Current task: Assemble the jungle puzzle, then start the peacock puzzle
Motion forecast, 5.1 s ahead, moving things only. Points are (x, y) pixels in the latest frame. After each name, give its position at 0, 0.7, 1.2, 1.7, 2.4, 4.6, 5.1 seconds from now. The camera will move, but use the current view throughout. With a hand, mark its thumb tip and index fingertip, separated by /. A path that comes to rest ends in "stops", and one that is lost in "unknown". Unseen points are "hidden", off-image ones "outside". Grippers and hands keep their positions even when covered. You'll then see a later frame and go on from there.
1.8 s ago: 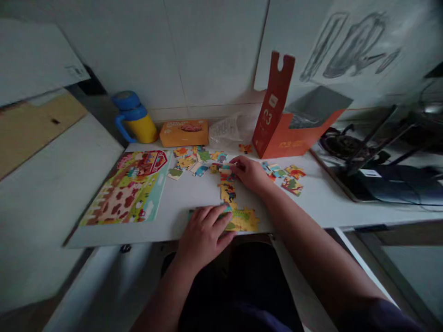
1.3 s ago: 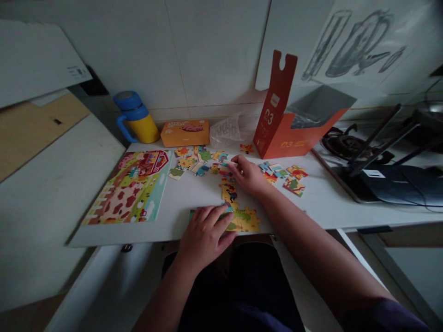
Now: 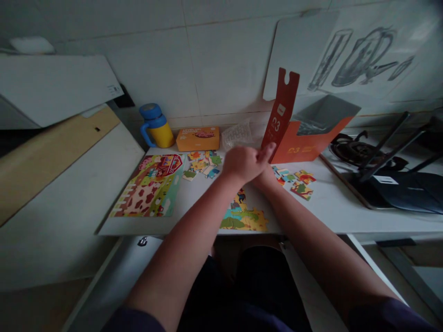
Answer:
red and teal puzzle piece: (242, 166) (237, 169) (235, 171) (235, 175) stops
left hand: (268, 146)/(253, 156) (225, 155)/(227, 183) (182, 167)/(211, 153) (182, 174)/(203, 172) (190, 171)/(207, 175) unknown
right hand: (244, 161)/(244, 162) (239, 168)/(240, 170) (237, 169)/(239, 171) (238, 170)/(239, 170) (235, 175)/(237, 170) (254, 283)/(252, 264) (228, 251)/(228, 238)

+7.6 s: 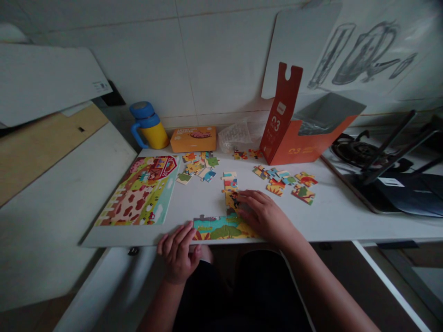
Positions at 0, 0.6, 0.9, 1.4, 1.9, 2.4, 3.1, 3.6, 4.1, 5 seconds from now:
right hand: (240, 212)/(235, 200) (251, 209)/(237, 199) (249, 208)/(237, 200) (249, 210)/(240, 209) (249, 212)/(240, 210) (248, 211)/(241, 209) (248, 211)/(241, 209) (248, 210)/(241, 210) (275, 172)/(273, 170) (253, 167)/(257, 167)

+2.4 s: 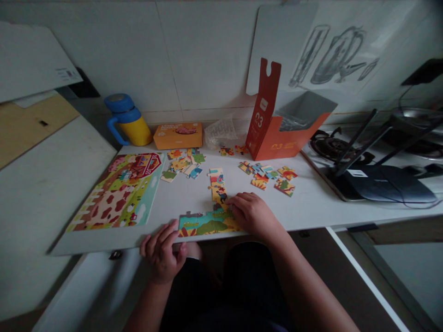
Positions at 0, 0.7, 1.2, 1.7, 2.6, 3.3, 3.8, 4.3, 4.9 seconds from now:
blue and yellow puzzle piece: hidden hidden hidden hidden (236, 166) (228, 173) (229, 176) (230, 179) (230, 182)
right hand: (233, 207)/(226, 205) (233, 206)/(226, 205) (233, 206)/(226, 206) (258, 168)/(257, 165) (238, 163)/(241, 163) (234, 170)/(233, 166) (235, 172)/(233, 168) (233, 172)/(229, 172) (238, 180)/(233, 176)

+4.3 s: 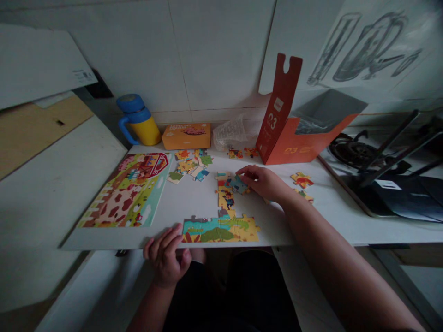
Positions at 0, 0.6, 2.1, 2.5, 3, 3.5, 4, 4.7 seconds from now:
blue and yellow puzzle piece: (238, 184) (238, 187) (248, 181) (265, 167) (263, 175) stops
green and teal puzzle piece: hidden hidden hidden (278, 197) (278, 197) (278, 197) (276, 191) (239, 183)
right hand: (242, 177)/(237, 176) (247, 185)/(242, 181) (247, 181)/(248, 177) (265, 159)/(269, 159) (273, 167)/(269, 164) (270, 191)/(281, 187) (269, 195)/(278, 192) (238, 175)/(238, 172)

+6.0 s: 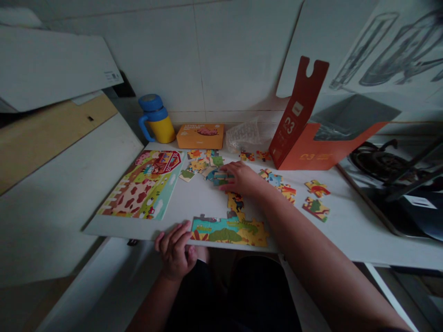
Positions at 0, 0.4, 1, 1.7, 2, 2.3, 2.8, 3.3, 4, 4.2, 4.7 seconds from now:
green and teal puzzle piece: (219, 178) (218, 178) (254, 180) (267, 181) stops
blue puzzle piece with cream edge: (212, 174) (212, 174) (212, 174) (212, 174) (214, 175) (211, 176) (225, 173) (248, 177) stops
left hand: (191, 244)/(191, 234) (190, 244)/(191, 235) (190, 244)/(191, 235) (202, 201)/(200, 200) (214, 180)/(208, 174) (214, 182)/(206, 175) (225, 179)/(224, 174) (228, 187)/(229, 188) (231, 192)/(230, 195) stops
right hand: (220, 187)/(220, 170) (222, 178)/(217, 171) (252, 175)/(250, 173) (266, 171)/(259, 170) (270, 170)/(265, 168) (267, 169)/(264, 165) (227, 177)/(224, 174) (249, 174)/(247, 173) (245, 176)/(249, 174) (252, 170)/(256, 169) (271, 191)/(270, 177)

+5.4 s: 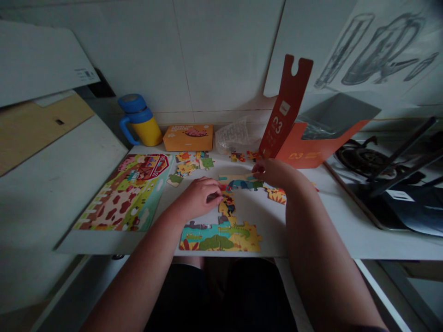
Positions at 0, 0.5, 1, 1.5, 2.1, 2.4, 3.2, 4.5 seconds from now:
partly assembled jungle puzzle: (227, 231) (227, 231) (227, 231) (223, 231) (222, 231) (220, 230) (216, 230) (216, 230)
blue and yellow puzzle piece: hidden hidden hidden hidden hidden hidden (265, 183) (251, 195)
left hand: (223, 198)/(223, 200) (222, 198)/(222, 200) (222, 198)/(221, 199) (220, 203)/(219, 201) (237, 258)/(243, 238) (230, 251)/(239, 236) (225, 251)/(234, 238) (225, 250)/(234, 237)
right hand: (257, 175)/(253, 176) (256, 175)/(251, 174) (255, 176)/(254, 177) (251, 177)/(253, 177) (258, 182)/(263, 172) (262, 180)/(267, 173) (268, 195)/(268, 178) (246, 189)/(242, 184)

